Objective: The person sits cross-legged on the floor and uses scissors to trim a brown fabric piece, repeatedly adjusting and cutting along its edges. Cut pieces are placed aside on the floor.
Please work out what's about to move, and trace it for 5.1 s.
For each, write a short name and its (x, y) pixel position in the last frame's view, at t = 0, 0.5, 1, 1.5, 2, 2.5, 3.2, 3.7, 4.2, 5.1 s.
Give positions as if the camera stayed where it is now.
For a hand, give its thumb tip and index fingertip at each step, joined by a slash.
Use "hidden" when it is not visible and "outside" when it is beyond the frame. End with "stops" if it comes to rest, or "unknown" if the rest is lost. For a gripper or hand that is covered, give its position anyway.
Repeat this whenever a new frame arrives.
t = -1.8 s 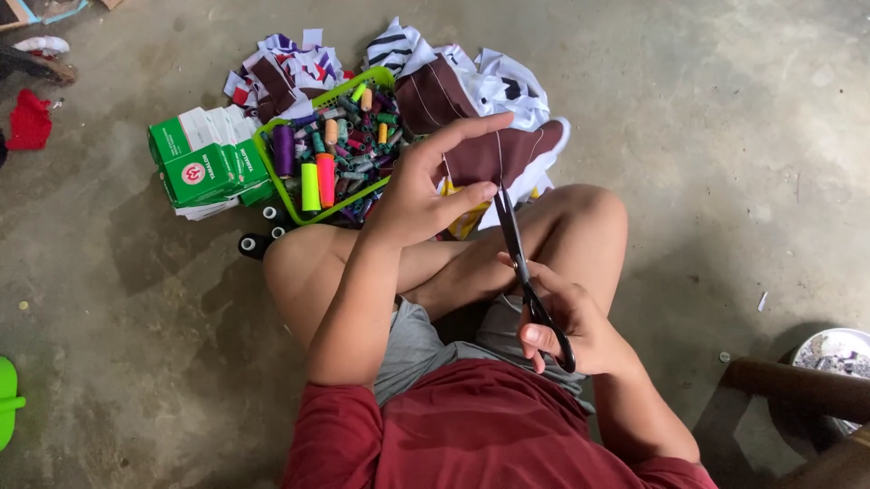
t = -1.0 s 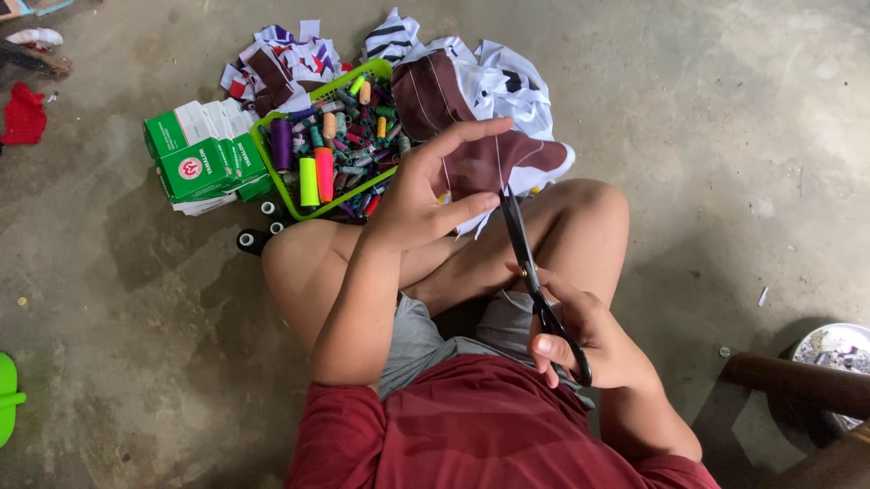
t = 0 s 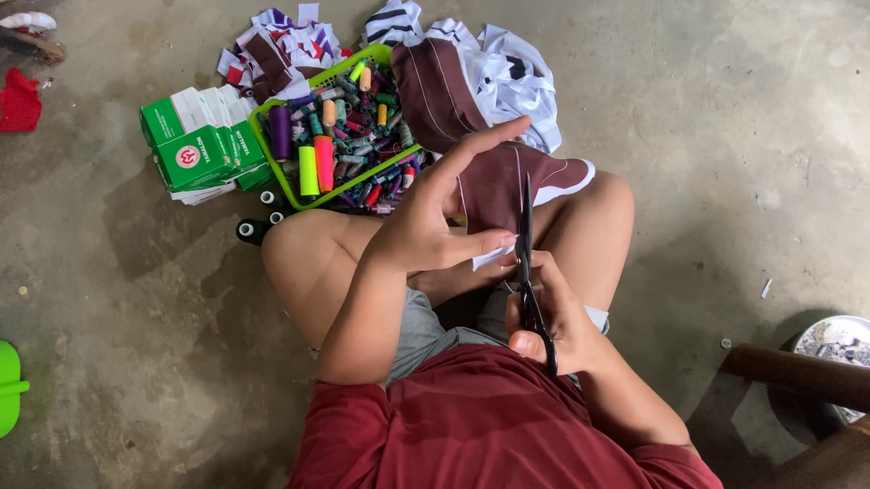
black scissors: (527, 274) (526, 273) (528, 275) (525, 277) (522, 276) (521, 278) (521, 275) (561, 215) (537, 192) (529, 218)
brown fabric piece with white lines: (487, 152) (485, 154) (483, 155) (483, 160) (477, 164) (475, 168) (478, 167) (464, 174) (458, 145) (463, 164)
left hand: (516, 239)/(521, 123) (515, 241)/(521, 127) (513, 242)/(521, 126) (511, 249)/(519, 134) (503, 247)/(515, 141) (499, 251)/(514, 147) (503, 252)/(518, 149) (493, 301)/(527, 228) (488, 230)/(497, 211) (471, 265)/(478, 236)
right hand: (513, 343)/(504, 262) (512, 328)/(505, 263) (510, 324)/(503, 259) (506, 324)/(503, 269) (500, 321)/(500, 275) (498, 323)/(498, 278) (496, 321)/(497, 278) (540, 262)/(550, 216) (534, 217)/(543, 188) (523, 255)/(529, 215)

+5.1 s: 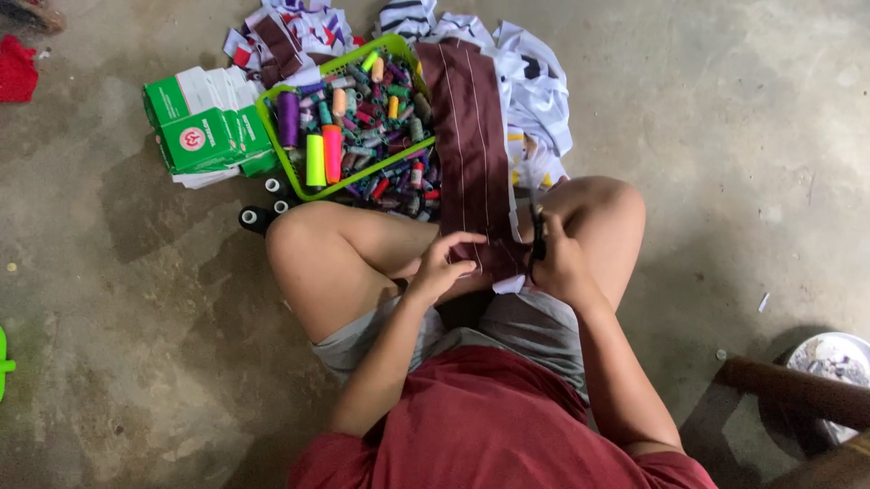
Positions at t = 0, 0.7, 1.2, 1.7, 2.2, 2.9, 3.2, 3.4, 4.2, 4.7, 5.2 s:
black scissors: (537, 224) (520, 244) (540, 218) (555, 210) (524, 260) (524, 270) (523, 273) stops
brown fabric piece with white lines: (474, 166) (472, 157) (469, 148) (469, 141) (468, 139) (487, 161) (489, 165) stops
left hand: (476, 267)/(485, 239) (478, 246)/(482, 240) (477, 244)/(488, 231) (494, 177)/(492, 111) (491, 174)/(493, 105) (510, 228)/(513, 119) (515, 235)/(508, 117) (512, 237)/(507, 117) (517, 244)/(510, 123) stops
right hand: (529, 260)/(537, 221) (511, 264)/(514, 218) (526, 228)/(529, 203) (525, 259)/(545, 198) (525, 318)/(516, 253) (516, 327)/(521, 255) (511, 326)/(520, 258) (510, 325)/(523, 255) (507, 329)/(525, 260) (503, 323)/(523, 263) (500, 319)/(523, 264)

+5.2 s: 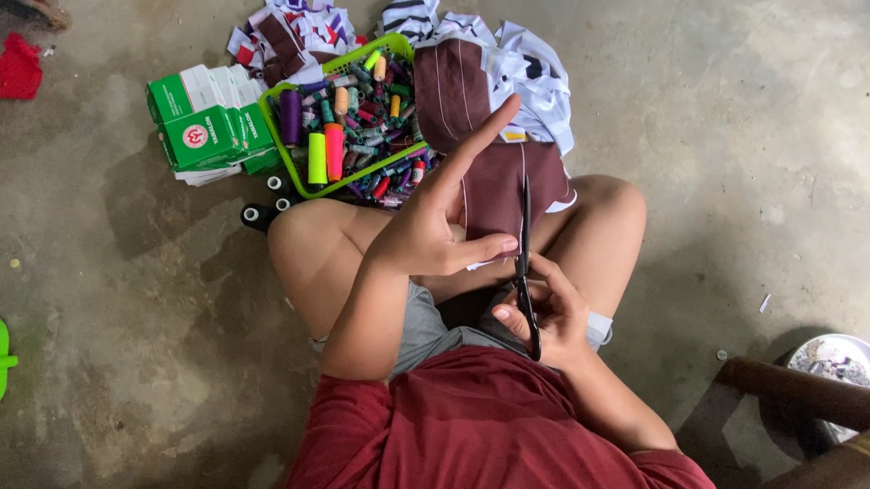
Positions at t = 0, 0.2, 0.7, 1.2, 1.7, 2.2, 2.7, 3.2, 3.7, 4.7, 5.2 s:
black scissors: (523, 270) (523, 272) (519, 269) (565, 223) (521, 213) (627, 121) (507, 215) (512, 208) (497, 152) (503, 219) (501, 225)
brown fabric piece with white lines: (492, 158) (492, 160) (490, 159) (475, 158) (464, 150) (486, 91) (455, 173) (452, 164) (468, 173) (459, 187) (458, 182)
left hand: (517, 237)/(512, 108) (517, 240)/(511, 113) (516, 240)/(506, 111) (486, 247)/(485, 135) (475, 231)/(473, 227) (475, 148)/(488, 135) (449, 256)/(462, 243) (488, 258)/(502, 243) (524, 291)/(510, 276) (465, 274)/(471, 272) (463, 264)/(457, 253)
right hand: (499, 311)/(522, 255) (498, 311)/(524, 256) (493, 308)/(519, 256) (518, 264)/(566, 211) (510, 229)/(520, 197) (599, 146)/(658, 100) (496, 236)/(504, 207) (501, 224)/(508, 201) (498, 172)/(499, 155) (491, 244)/(502, 212) (488, 249)/(493, 228)

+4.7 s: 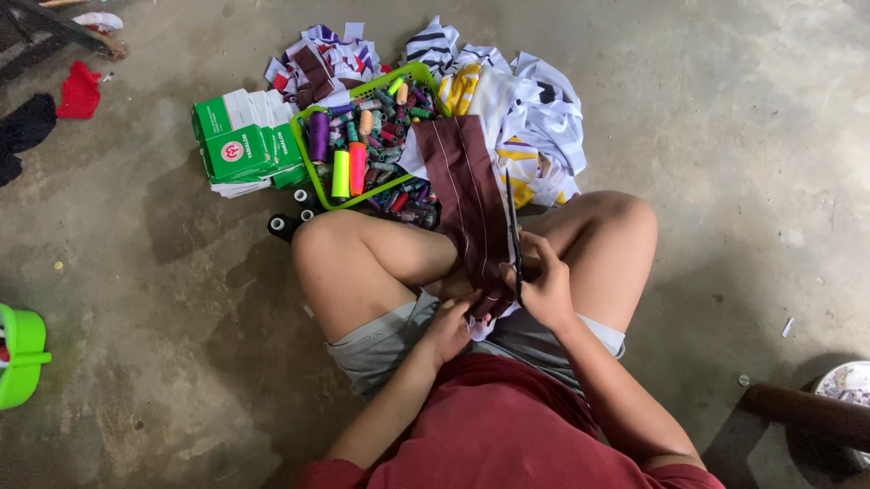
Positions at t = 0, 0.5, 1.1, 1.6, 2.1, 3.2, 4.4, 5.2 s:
black scissors: (515, 242) (514, 248) (515, 237) (543, 237) (537, 277) (688, 42) (609, 230) (610, 229)
brown fabric piece with white lines: (473, 211) (472, 206) (470, 204) (473, 217) (488, 244) (563, 63) (539, 208) (555, 125)
left hand: (478, 296)/(484, 294) (476, 286)/(471, 275) (487, 273)/(486, 270) (501, 280)/(498, 266) (517, 325)/(523, 307) (569, 87)/(557, 34) (529, 282)/(540, 266) (565, 167)/(592, 137)
right hand: (504, 266)/(515, 235) (500, 271)/(507, 251) (497, 263)/(507, 241) (513, 263)/(533, 230) (542, 330)/(519, 289) (626, 87)/(675, 46) (583, 263)/(609, 224) (578, 261)/(581, 238)

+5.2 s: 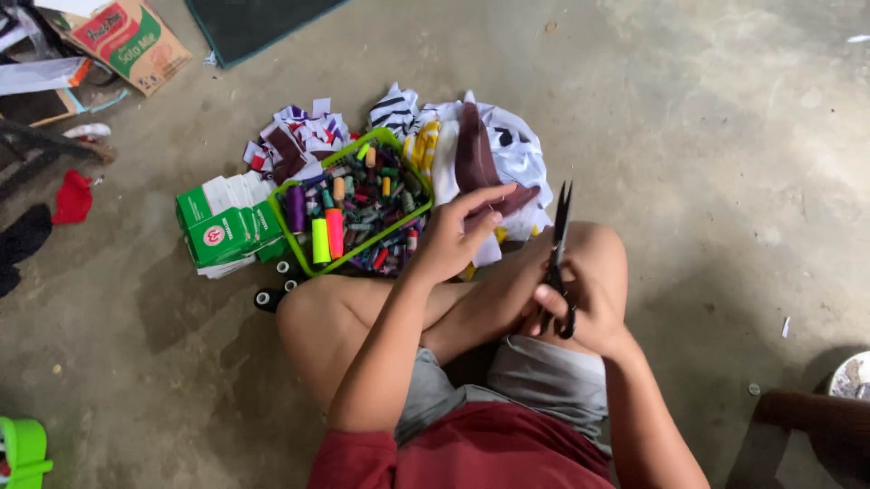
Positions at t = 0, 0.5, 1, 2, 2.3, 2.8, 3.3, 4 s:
black scissors: (557, 258) (516, 299) (513, 312) (515, 317) (515, 319) (518, 321) (520, 322) (514, 318)
brown fabric piece with white lines: (483, 177) (484, 185) (488, 202) (480, 228) (478, 231) (483, 234) (486, 237) (479, 236)
left hand: (499, 211)/(517, 182) (494, 207)/(500, 160) (496, 237)/(488, 161) (507, 279)/(495, 193) (506, 281)/(493, 194) (509, 288)/(496, 199) (511, 289)/(498, 201) (506, 290)/(491, 204)
right hand: (533, 293)/(534, 270) (516, 364)/(499, 313) (520, 376)/(496, 318) (498, 371)/(498, 314) (498, 369)/(498, 316) (499, 374)/(499, 318) (499, 372)/(502, 321) (494, 364)/(499, 318)

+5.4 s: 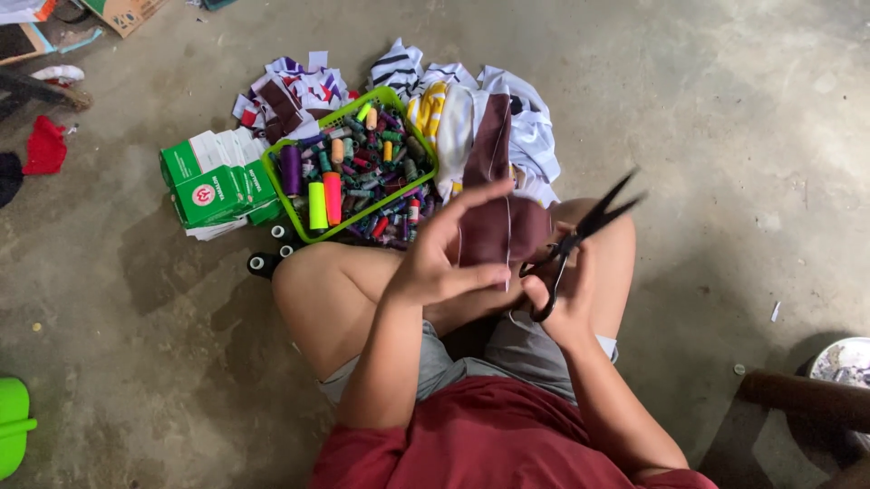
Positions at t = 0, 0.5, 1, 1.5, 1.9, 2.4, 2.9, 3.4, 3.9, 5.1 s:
black scissors: (571, 240) (550, 230) (620, 160) (539, 262) (574, 214) (526, 247) (531, 270) (524, 283) (519, 290) (511, 294)
brown fabric piece with white lines: (495, 211) (485, 208) (503, 157) (471, 207) (478, 172) (484, 156) (476, 161) (484, 172) (476, 181) (478, 205)
left hand: (515, 284)/(512, 185) (487, 262)/(493, 243) (467, 164)/(472, 138) (473, 262)/(480, 247) (484, 206)/(487, 175) (493, 159)/(481, 108) (489, 181)/(480, 113) (485, 197)/(465, 103) (476, 205)/(455, 115) (511, 254)/(489, 162)
right hand: (521, 275)/(559, 228) (506, 268)/(519, 232) (559, 184)/(610, 138) (543, 292)/(534, 269) (541, 260)/(556, 207) (516, 296)/(508, 236) (524, 320)/(509, 255) (531, 344)/(505, 283) (529, 347)/(498, 289) (500, 354)/(493, 284)

